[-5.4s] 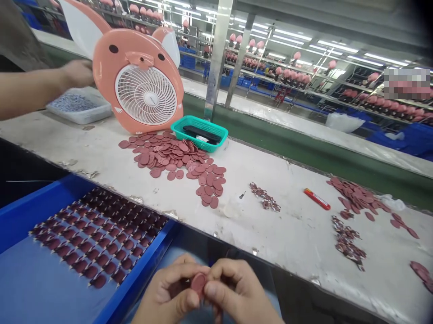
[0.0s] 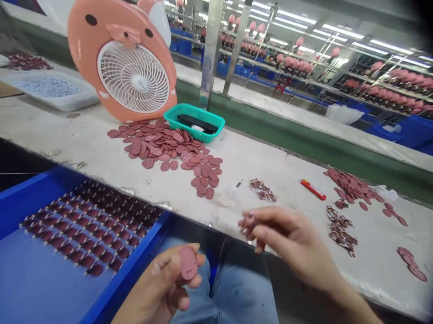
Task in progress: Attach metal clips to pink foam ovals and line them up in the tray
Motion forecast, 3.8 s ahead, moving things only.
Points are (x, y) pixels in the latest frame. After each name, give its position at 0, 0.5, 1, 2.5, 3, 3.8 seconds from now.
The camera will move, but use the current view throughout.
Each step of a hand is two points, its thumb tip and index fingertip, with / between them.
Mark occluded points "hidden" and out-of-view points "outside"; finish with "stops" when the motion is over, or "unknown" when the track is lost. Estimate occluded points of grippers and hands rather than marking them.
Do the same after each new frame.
pink foam oval: hidden (189, 292) (187, 299) (182, 307) (185, 284) (182, 271)
small maroon metal clip: (248, 225) (200, 286) (194, 304) outside (190, 299) (190, 277)
right hand: (253, 223)/(245, 215) (205, 291)/(192, 285) (203, 308)/(183, 304) outside (201, 320)/(189, 282) (198, 277)/(187, 272)

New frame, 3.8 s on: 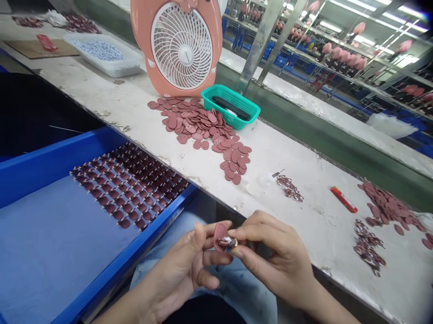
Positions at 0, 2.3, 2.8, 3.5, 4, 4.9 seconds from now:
pink foam oval: hidden (228, 175) (223, 176) (223, 202) (223, 230) hidden
small maroon metal clip: hidden hidden hidden (273, 139) (284, 200) hidden
left hand: (209, 225)/(226, 231) (181, 196)/(187, 186) (221, 191)/(225, 184) unknown
right hand: (236, 245)/(229, 237) (265, 187)/(270, 171) (282, 152)/(281, 148) (272, 134)/(273, 133) (291, 194)/(285, 193) (305, 166)/(296, 177)

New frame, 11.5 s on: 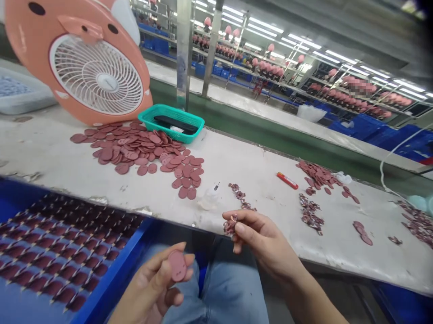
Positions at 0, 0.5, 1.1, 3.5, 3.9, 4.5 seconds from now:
pink foam oval: (177, 265) (180, 282) (176, 285) (165, 314) (167, 301) (173, 288)
small maroon metal clip: (231, 226) (193, 274) (184, 279) outside outside (179, 280)
left hand: (177, 256)/(179, 246) (181, 272)/(194, 267) (179, 270)/(183, 293) outside/(176, 293) (170, 296)/(180, 281) (171, 267)/(179, 279)
right hand: (232, 224)/(220, 219) (198, 281)/(191, 259) (189, 287)/(173, 274) outside/(163, 323) (181, 323)/(171, 311) (187, 289)/(173, 271)

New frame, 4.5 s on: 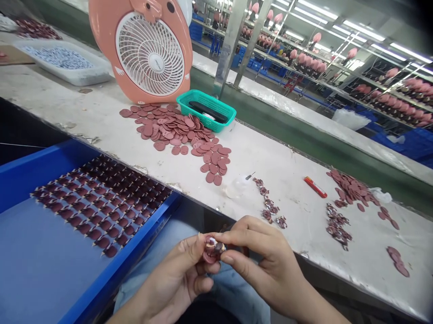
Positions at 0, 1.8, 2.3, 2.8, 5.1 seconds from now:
pink foam oval: (210, 253) hidden hidden (183, 250) hidden
small maroon metal clip: (214, 248) hidden hidden (193, 258) hidden

